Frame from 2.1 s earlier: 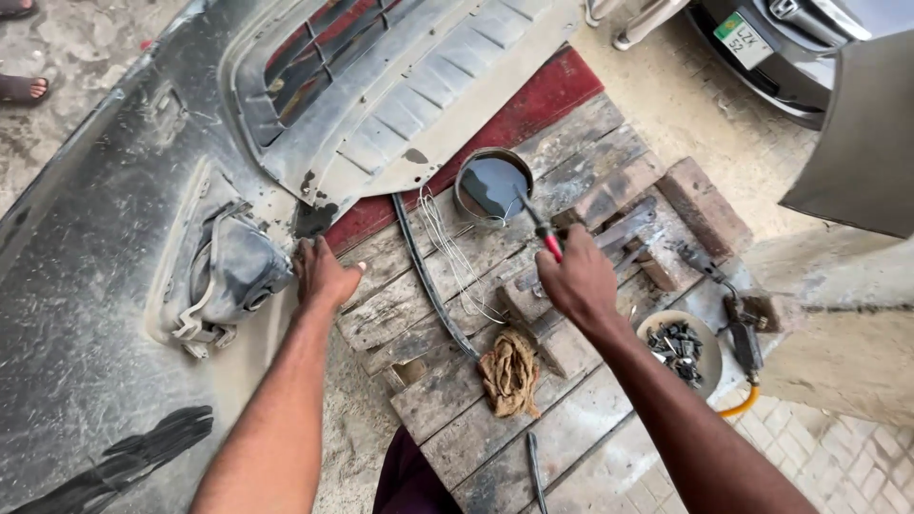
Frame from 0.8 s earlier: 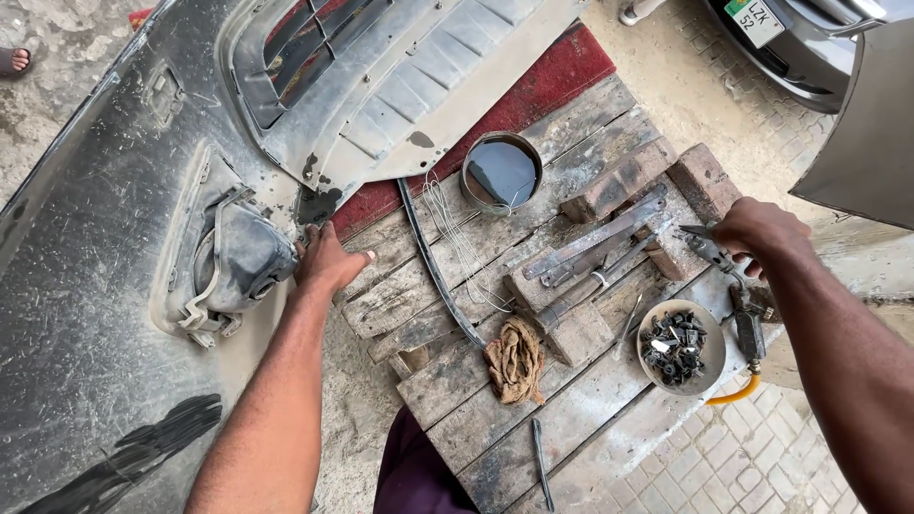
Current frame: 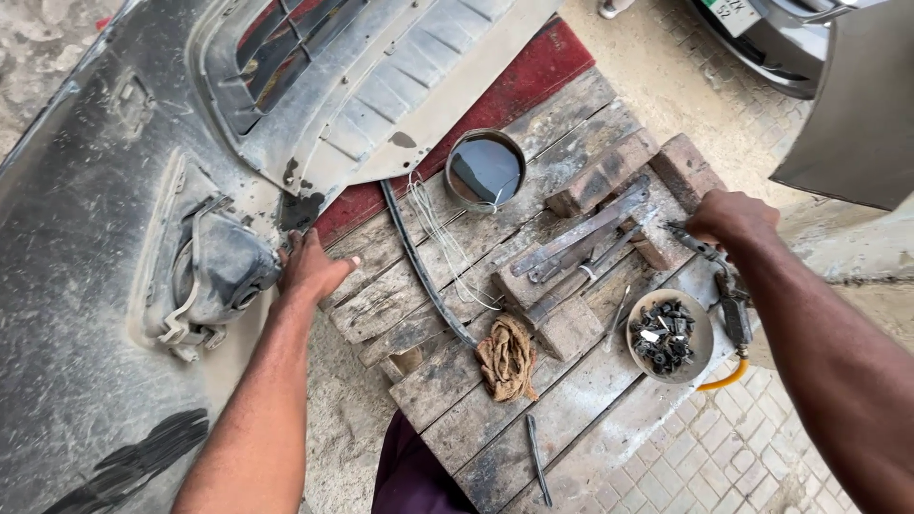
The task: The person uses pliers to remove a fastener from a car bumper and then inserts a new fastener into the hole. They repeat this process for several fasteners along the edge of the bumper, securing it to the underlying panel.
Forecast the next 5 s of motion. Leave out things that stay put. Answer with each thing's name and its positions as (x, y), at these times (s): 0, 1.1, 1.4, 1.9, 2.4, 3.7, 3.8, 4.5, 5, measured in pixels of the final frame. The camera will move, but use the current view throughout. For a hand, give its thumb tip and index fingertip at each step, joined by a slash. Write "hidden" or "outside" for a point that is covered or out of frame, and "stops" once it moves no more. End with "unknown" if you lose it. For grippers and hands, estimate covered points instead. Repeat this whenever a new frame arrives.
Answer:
red-handled needle-nose pliers: (700, 233) (698, 237) (700, 233) (700, 230) (693, 228) (340, 181) (327, 185) (309, 192) (313, 193)
left hand: (354, 265)/(309, 226) (352, 267)/(310, 225) (350, 268)/(310, 225) (355, 265)/(310, 227) (355, 266)/(310, 232) (346, 265)/(314, 241) stops
right hand: (698, 230)/(706, 240) (711, 237)/(706, 247) (702, 239)/(707, 249) (703, 237)/(709, 248) (690, 237)/(703, 251) (355, 190)/(363, 176) (346, 189)/(348, 177) (330, 182)/(314, 182) (337, 181)/(320, 180)

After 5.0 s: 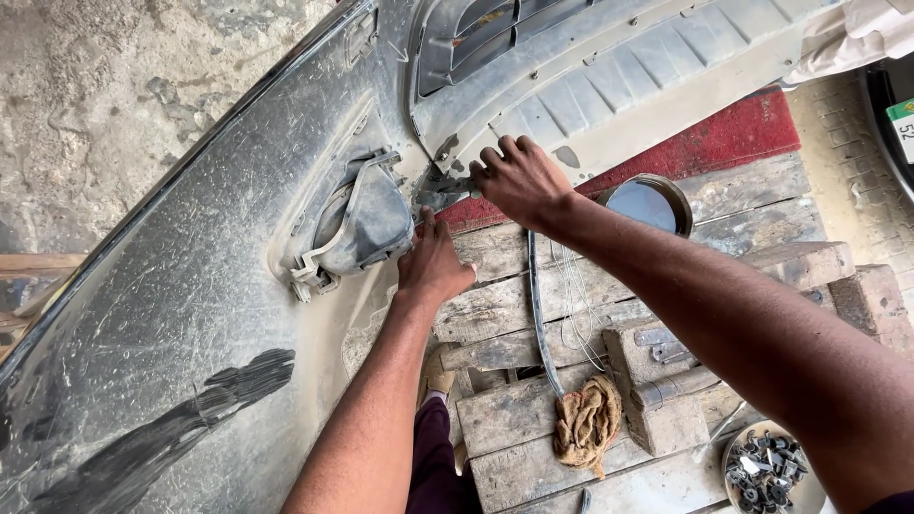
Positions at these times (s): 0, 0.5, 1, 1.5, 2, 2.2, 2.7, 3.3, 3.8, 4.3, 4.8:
right hand: (499, 181)/(481, 173) (502, 180)/(485, 170) (509, 191)/(491, 172) (512, 201)/(490, 178) (502, 194)/(490, 181) (502, 196)/(491, 181) (502, 197)/(495, 184) (502, 200)/(496, 187) (503, 199)/(498, 188) (504, 201)/(499, 188) (511, 206)/(498, 187)

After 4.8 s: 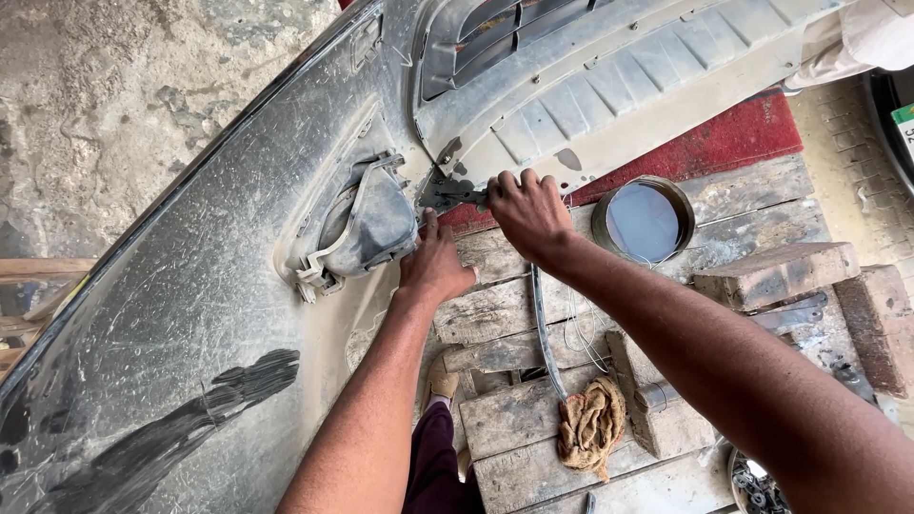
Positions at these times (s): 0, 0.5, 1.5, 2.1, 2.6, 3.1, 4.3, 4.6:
red-handled needle-nose pliers: (483, 197) (482, 201) (510, 285) stops
left hand: (474, 275)/(446, 239) (473, 275)/(445, 240) (454, 279)/(443, 226) (454, 279)/(443, 222) (455, 274)/(441, 216) (453, 278)/(439, 218) stops
right hand: (513, 210)/(500, 191) (513, 215)/(501, 192) (583, 214)/(616, 225) (598, 188)/(605, 185) (472, 198)/(457, 180) (466, 209)/(442, 197) (471, 226)/(437, 202) (476, 230)/(443, 178)

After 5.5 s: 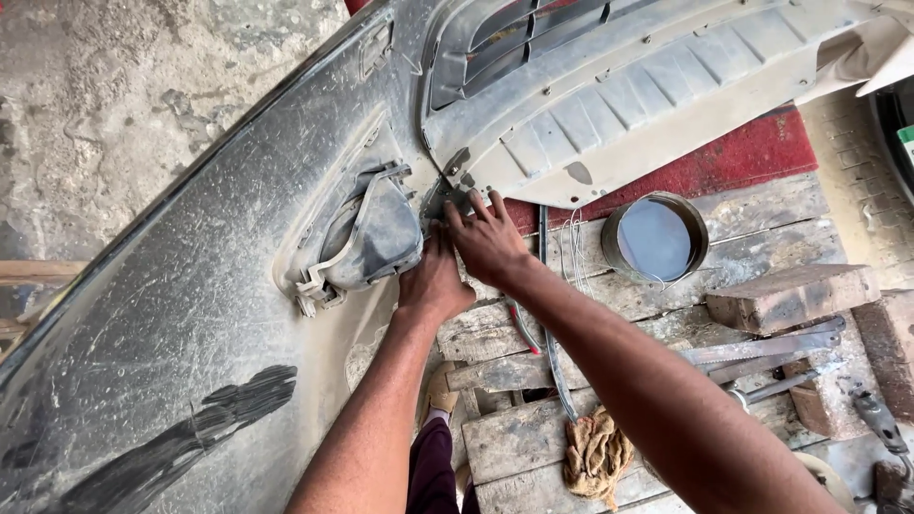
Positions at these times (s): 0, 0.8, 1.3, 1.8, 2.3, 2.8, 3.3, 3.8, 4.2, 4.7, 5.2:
red-handled needle-nose pliers: (517, 314) (511, 291) (539, 295) (806, 323) outside (910, 412) outside (565, 202) (470, 189) (455, 185) (455, 181)
left hand: (461, 296)/(449, 232) (463, 297)/(450, 237) (462, 293)/(449, 236) (479, 285)/(449, 231) (496, 285)/(462, 220) (491, 288)/(460, 222) (491, 287)/(452, 224) (483, 283)/(450, 228) (478, 284)/(452, 225) stops
right hand: (460, 243)/(450, 212) (504, 308)/(523, 290) (522, 307)/(537, 299) (774, 335)/(775, 312) outside (890, 415)/(901, 427) outside (566, 224)/(564, 214) (481, 212)/(489, 212) (476, 208)/(478, 213) (479, 196)/(479, 198)

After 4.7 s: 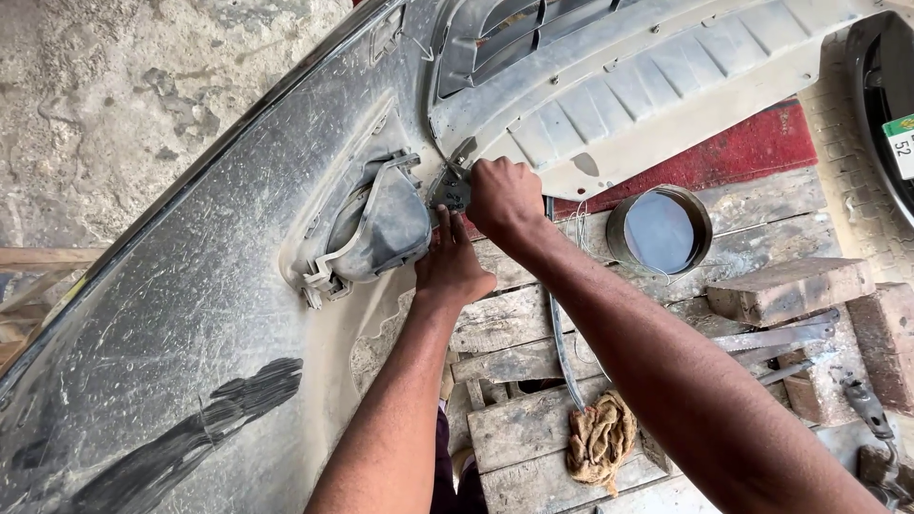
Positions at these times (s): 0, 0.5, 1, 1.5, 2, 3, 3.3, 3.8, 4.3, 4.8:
red-handled needle-nose pliers: (464, 176) (462, 171) (461, 171) (460, 167) (458, 166) (474, 192) (474, 189) (475, 192) (478, 190) (483, 191)
right hand: (481, 200)/(482, 204) (484, 187)/(484, 189) (484, 185)/(483, 183) (481, 184)/(481, 184) (477, 182)/(479, 183) (492, 222)/(487, 210) (489, 217)/(486, 207) (491, 218)/(489, 209) (483, 212)/(485, 209) (488, 209)/(482, 204)

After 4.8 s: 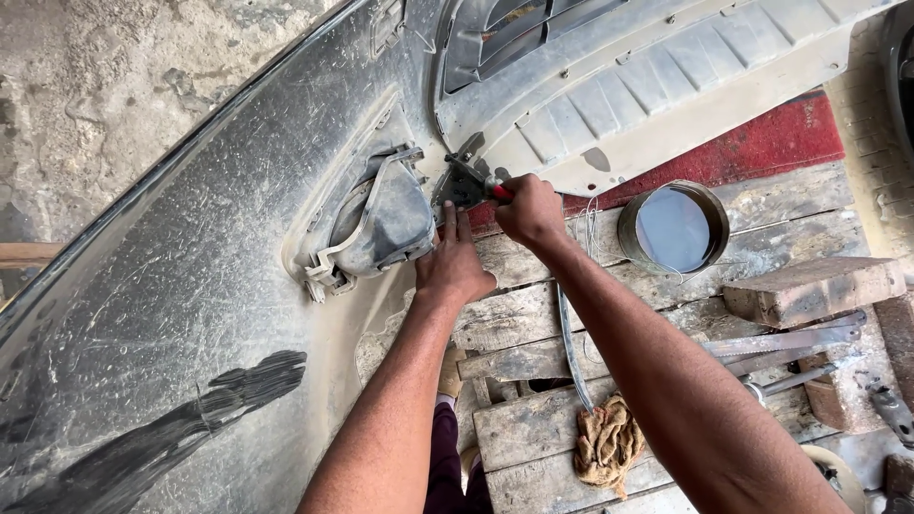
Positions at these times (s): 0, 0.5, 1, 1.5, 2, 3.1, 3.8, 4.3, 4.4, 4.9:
red-handled needle-nose pliers: (491, 186) (489, 187) (522, 282) stops
right hand: (496, 204)/(490, 199) (492, 207)/(488, 200) (522, 305)/(540, 288) (608, 208)/(634, 228) (551, 166)/(545, 150) (488, 178)/(455, 152) (451, 200)/(438, 152) (485, 184)/(449, 155) (487, 184)/(453, 156) (470, 200)/(449, 156)

